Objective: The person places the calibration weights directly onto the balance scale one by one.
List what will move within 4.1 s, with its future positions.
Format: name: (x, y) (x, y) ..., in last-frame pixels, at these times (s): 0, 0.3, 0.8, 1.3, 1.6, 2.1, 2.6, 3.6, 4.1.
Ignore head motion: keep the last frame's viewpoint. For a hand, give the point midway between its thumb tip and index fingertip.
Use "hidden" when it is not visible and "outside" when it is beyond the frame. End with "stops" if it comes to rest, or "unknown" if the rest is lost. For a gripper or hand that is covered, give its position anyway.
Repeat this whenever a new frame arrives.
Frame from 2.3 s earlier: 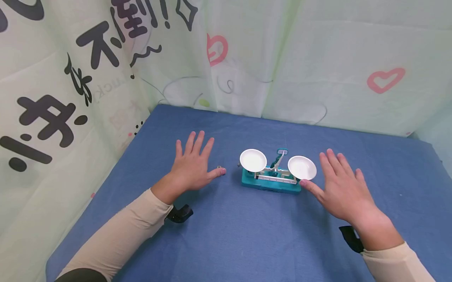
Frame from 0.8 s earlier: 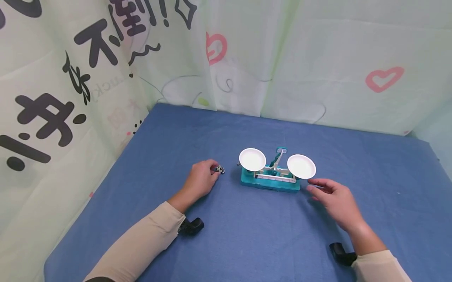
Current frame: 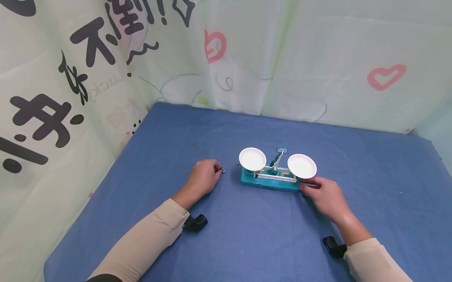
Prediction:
large silver calibration weight: hidden hidden (224, 159) (238, 153) (248, 151) (253, 153) (255, 155) stops
left hand: (226, 170) (225, 171) (232, 161) (246, 155) (256, 153) (261, 155) (262, 156) (252, 152) (232, 157)

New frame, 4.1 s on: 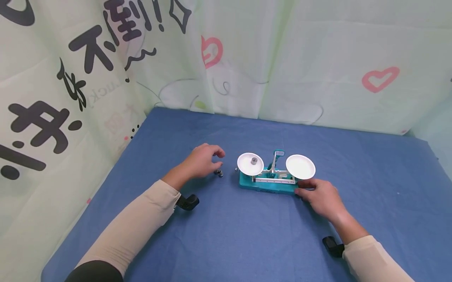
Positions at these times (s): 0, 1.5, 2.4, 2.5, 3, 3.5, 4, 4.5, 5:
large silver calibration weight: (216, 172) (216, 170) (223, 164) (225, 162) (237, 158) (246, 157) (248, 159) stops
left hand: (230, 160) (225, 170) (230, 164) (233, 163) (245, 159) (253, 159) stops

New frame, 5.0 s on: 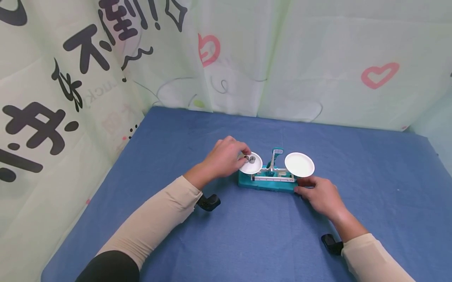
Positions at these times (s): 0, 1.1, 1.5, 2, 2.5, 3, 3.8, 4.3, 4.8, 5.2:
small silver calibration weight: hidden hidden hidden hidden (218, 166) (218, 164) (228, 159) (240, 158) (244, 161) (245, 162)
left hand: (254, 157) (238, 155) (231, 162) (228, 166) (228, 167) (227, 165) (235, 159) (247, 159) (251, 162) (251, 162)

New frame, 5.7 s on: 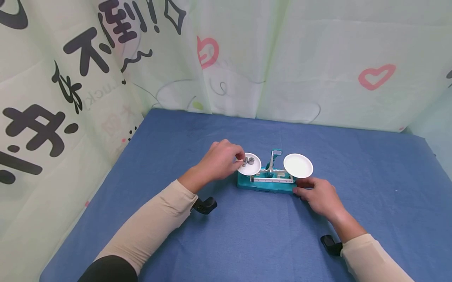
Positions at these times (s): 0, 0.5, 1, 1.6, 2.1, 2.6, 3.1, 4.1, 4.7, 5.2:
small silver calibration weight: (219, 174) (219, 174) (219, 174) (219, 174) (219, 174) (219, 174) (220, 172) (249, 163) stops
left hand: (248, 162) (244, 161) (234, 164) (228, 172) (228, 174) (228, 174) (229, 171) (254, 163) stops

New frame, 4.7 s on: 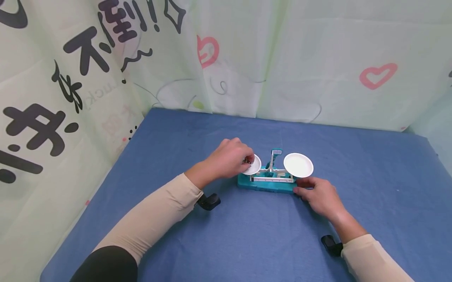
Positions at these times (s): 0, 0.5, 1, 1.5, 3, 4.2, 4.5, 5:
large silver calibration weight: hidden hidden hidden hidden (202, 174) (271, 158) (289, 154) (306, 155)
left hand: (256, 164) (256, 164) (257, 161) (246, 161) (213, 175) (278, 162) (295, 157) (310, 158)

